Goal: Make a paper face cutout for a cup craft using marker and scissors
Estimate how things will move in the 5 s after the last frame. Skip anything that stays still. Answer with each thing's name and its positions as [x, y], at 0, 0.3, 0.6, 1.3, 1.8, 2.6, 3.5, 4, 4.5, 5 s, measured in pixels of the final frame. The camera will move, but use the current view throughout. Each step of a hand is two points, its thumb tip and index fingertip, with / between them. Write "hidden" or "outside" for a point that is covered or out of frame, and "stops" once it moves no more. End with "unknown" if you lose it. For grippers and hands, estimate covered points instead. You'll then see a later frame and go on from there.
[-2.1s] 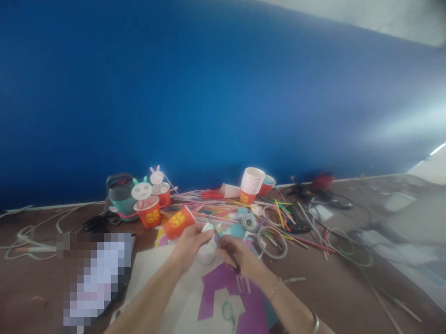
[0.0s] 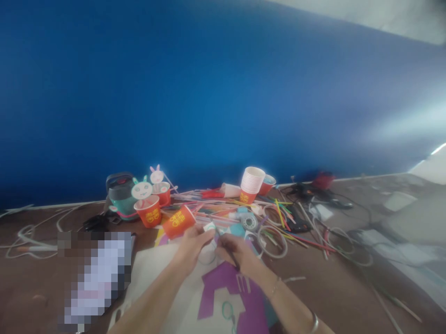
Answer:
right hand: [214, 251]/[222, 253] [214, 252]/[222, 253] [216, 252]/[224, 254] [214, 251]/[222, 252] [214, 252]/[221, 253] [213, 254]/[221, 253] [214, 252]/[223, 255] [213, 253]/[216, 247] [215, 252]/[215, 241] [214, 253]/[215, 242]

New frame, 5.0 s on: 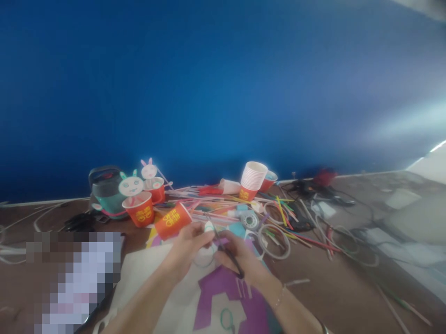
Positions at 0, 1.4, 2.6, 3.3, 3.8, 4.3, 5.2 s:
dark-handled scissors: [225, 250] [224, 249] [223, 248] [222, 249] [222, 250] [222, 249] [228, 264]
small white and teal paper cutout: [209, 227] [209, 225] [208, 226] [208, 227] [208, 227] [208, 227] [211, 241]
left hand: [215, 232]/[211, 239] [215, 229]/[211, 235] [214, 231]/[208, 236] [213, 233]/[208, 239] [214, 232]/[210, 236] [215, 232]/[210, 239] [224, 242]/[222, 250]
right hand: [212, 257]/[214, 242] [212, 255]/[215, 243] [212, 254]/[215, 239] [212, 258]/[215, 240] [212, 257]/[215, 238] [211, 255]/[214, 237] [235, 275]/[214, 249]

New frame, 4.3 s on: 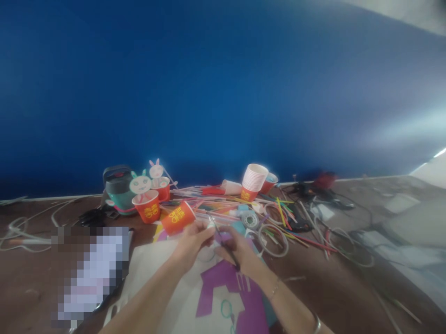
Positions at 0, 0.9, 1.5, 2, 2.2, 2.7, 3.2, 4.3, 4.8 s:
dark-handled scissors: [224, 244] [229, 256] [242, 270] stops
small white and teal paper cutout: [211, 225] [213, 237] [232, 252] [231, 255] [233, 257] [224, 249] stops
orange paper cup with pink straw: [178, 217] [178, 217] [178, 217] [178, 217] [177, 217] [177, 214] [178, 217] [159, 239] [159, 239]
left hand: [217, 229]/[212, 236] [226, 238]/[224, 246] [239, 264]/[240, 267] [241, 269]/[240, 273] [242, 270]/[240, 274] [232, 260]/[232, 264] stops
right hand: [213, 250]/[216, 234] [235, 268]/[216, 245] [218, 230]/[216, 231] unknown

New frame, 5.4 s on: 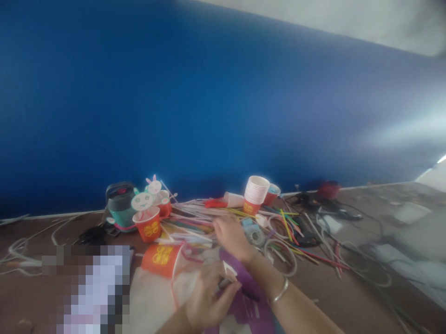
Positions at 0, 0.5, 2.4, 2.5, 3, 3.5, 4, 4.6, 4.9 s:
dark-handled scissors: [248, 293] [248, 293] [227, 258] stops
small white and teal paper cutout: [229, 270] [229, 269] [208, 234] [210, 235] [212, 240] stops
left hand: [236, 281]/[236, 289] [236, 280]/[236, 286] [213, 237]/[211, 245] [214, 238]/[211, 247] [218, 241]/[212, 249] stops
right hand: [217, 222]/[215, 225] [256, 218]/[256, 219] [226, 271]/[221, 258] stops

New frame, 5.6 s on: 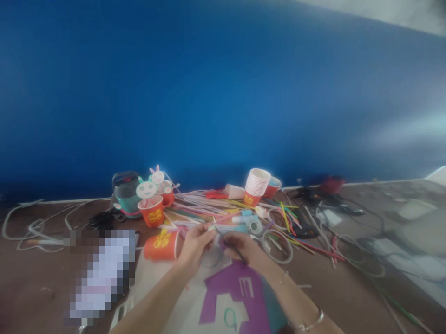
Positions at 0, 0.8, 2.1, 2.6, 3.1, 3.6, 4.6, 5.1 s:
dark-handled scissors: [227, 242] [227, 242] [227, 242] [227, 243] [235, 232] [234, 233] [223, 245] [223, 245]
small white and teal paper cutout: [213, 226] [212, 229] [214, 232] [214, 235] [221, 233] [222, 232] [216, 227] [215, 227]
left hand: [217, 230]/[210, 234] [217, 232]/[209, 238] [219, 236]/[211, 240] [220, 238]/[212, 243] [223, 233]/[220, 238] [222, 232]/[217, 238] [218, 228]/[210, 238] [218, 229]/[209, 239]
right hand: [223, 252]/[222, 246] [224, 255]/[226, 251] [229, 253]/[226, 249] [232, 254]/[228, 251] [230, 234]/[228, 230] [224, 239]/[228, 232] [215, 250]/[216, 249] [215, 250]/[216, 247]

